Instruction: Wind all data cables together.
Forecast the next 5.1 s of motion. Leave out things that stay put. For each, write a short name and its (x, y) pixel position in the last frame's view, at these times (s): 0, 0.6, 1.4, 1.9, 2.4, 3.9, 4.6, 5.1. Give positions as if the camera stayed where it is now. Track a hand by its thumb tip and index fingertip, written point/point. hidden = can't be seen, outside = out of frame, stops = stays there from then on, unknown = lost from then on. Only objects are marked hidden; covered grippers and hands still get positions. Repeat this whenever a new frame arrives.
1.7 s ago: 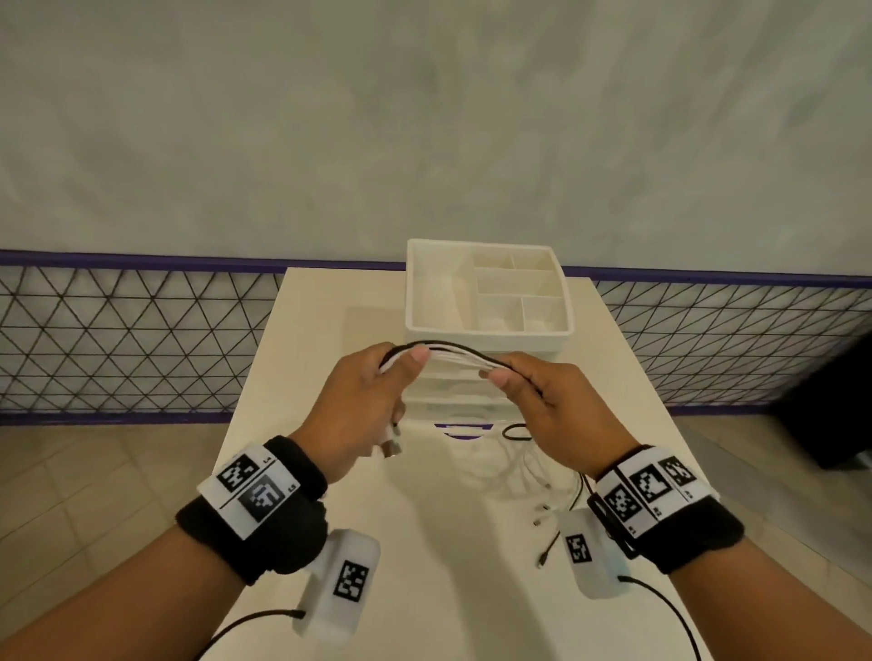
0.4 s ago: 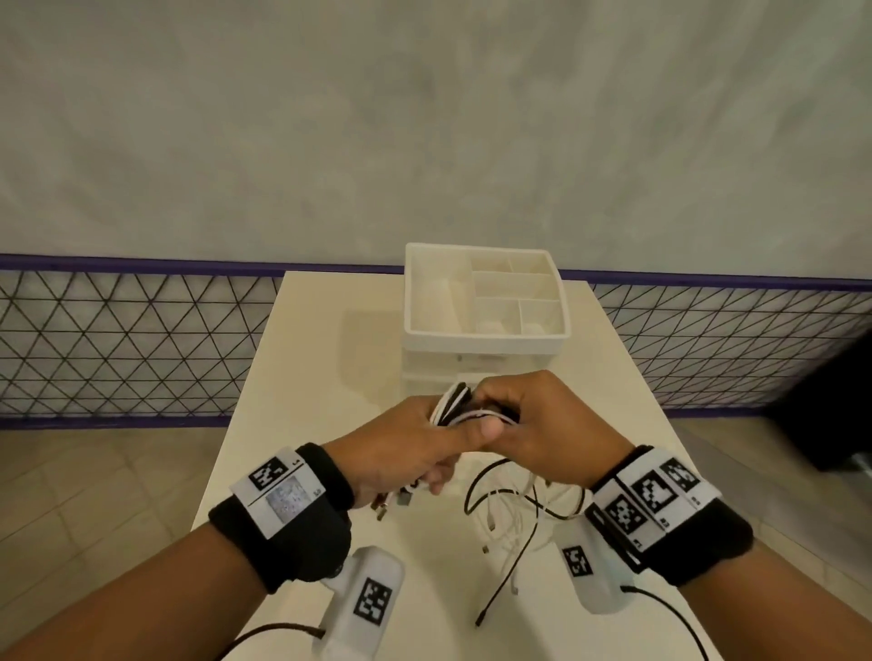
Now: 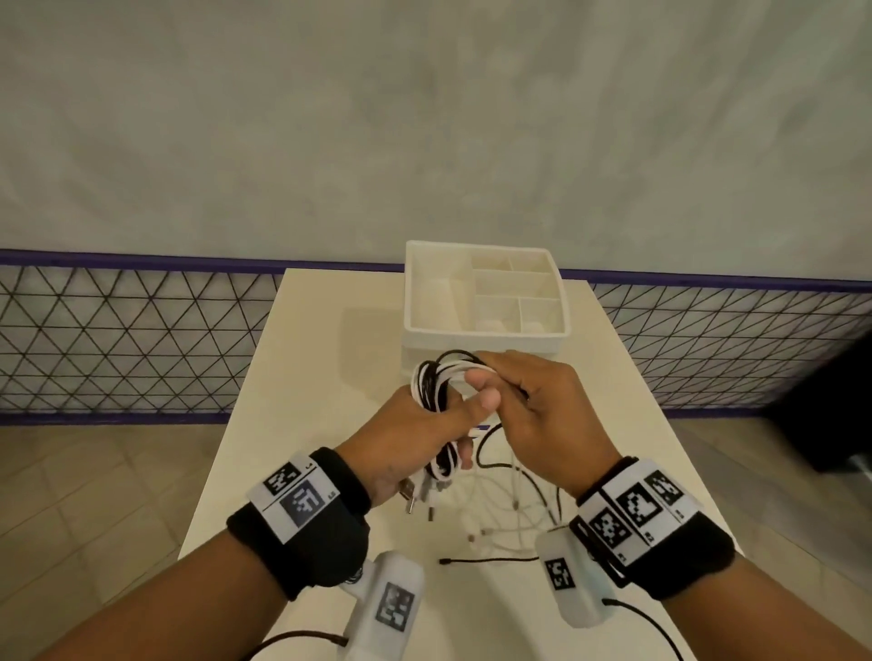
bundle of black and white data cables: (439, 409) (398, 379) (398, 374) (389, 395) (411, 409) (419, 417) (392, 389) (394, 372)
left hand: (505, 393)/(477, 428) (418, 312)/(413, 351) (421, 312)/(407, 350) (436, 348)/(401, 373) (473, 419)/(454, 406) (468, 432)/(446, 435) (450, 373)/(442, 363) (419, 324)/(427, 339)
right hand: (479, 370)/(462, 380) (452, 421)/(443, 387) (452, 434)/(461, 433) (446, 457)/(461, 471) (439, 461)/(428, 461) (477, 388)/(470, 387) (484, 348)/(454, 354) (460, 394)/(459, 334)

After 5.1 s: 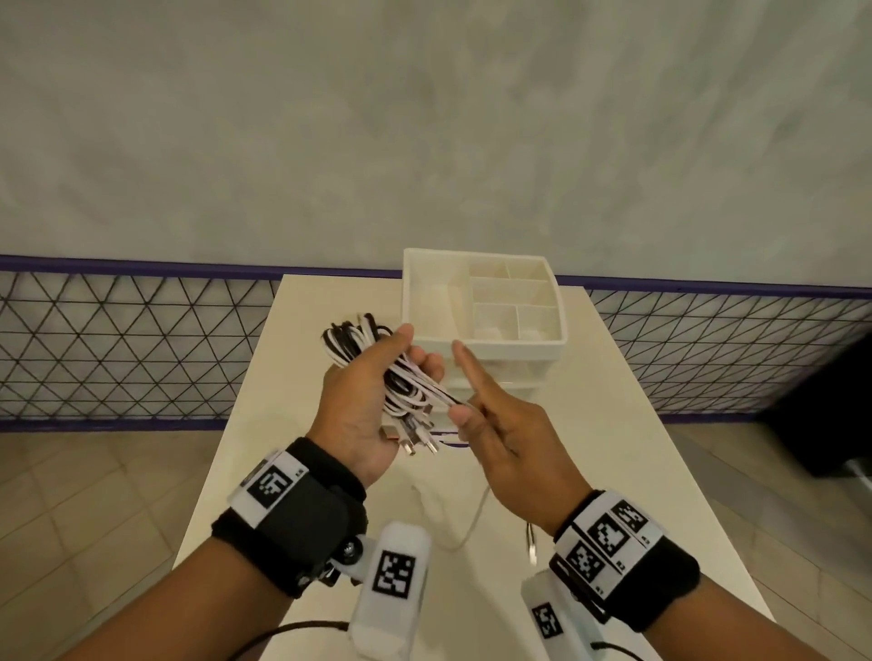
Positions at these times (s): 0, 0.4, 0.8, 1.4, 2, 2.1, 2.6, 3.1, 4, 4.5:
bundle of black and white data cables: (392, 382) (396, 389) (399, 421) (396, 423) (386, 417) (391, 410) (393, 390) (390, 397) (428, 393) (445, 401)
left hand: (417, 333)/(425, 348) (445, 356)/(424, 381) (453, 423)/(429, 438) (442, 439)/(430, 445) (441, 406)/(444, 407) (443, 386)/(443, 386) (433, 374)/(433, 378) (433, 378)/(417, 395) (464, 394)/(470, 384) (484, 410)/(482, 411)
right hand: (459, 403)/(457, 343) (437, 433)/(442, 464) (457, 485)/(460, 482) (489, 400)/(489, 401) (480, 372)/(471, 389) (474, 378)/(470, 398) (441, 423)/(444, 422) (505, 407)/(473, 390) (438, 440)/(434, 345) (434, 436)/(423, 387)

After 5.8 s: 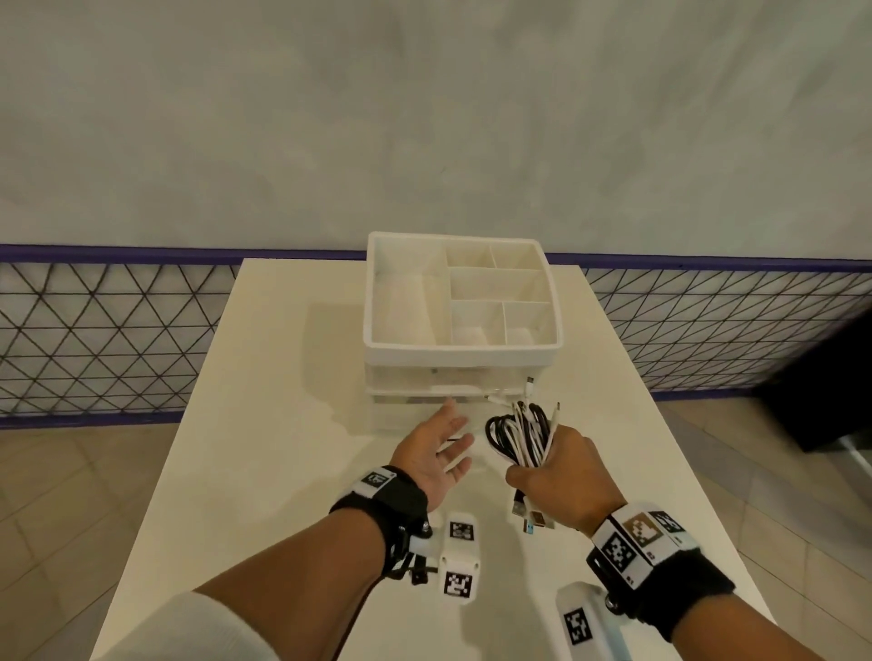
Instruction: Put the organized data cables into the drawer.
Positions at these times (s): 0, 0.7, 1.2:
bundle of black and white data cables: (526, 447) (447, 446) (457, 440)
left hand: (461, 402)/(465, 414) (426, 457)/(431, 455) (440, 434)/(447, 418)
right hand: (517, 475)/(533, 475) (466, 477)/(455, 452) (451, 465)/(457, 407)

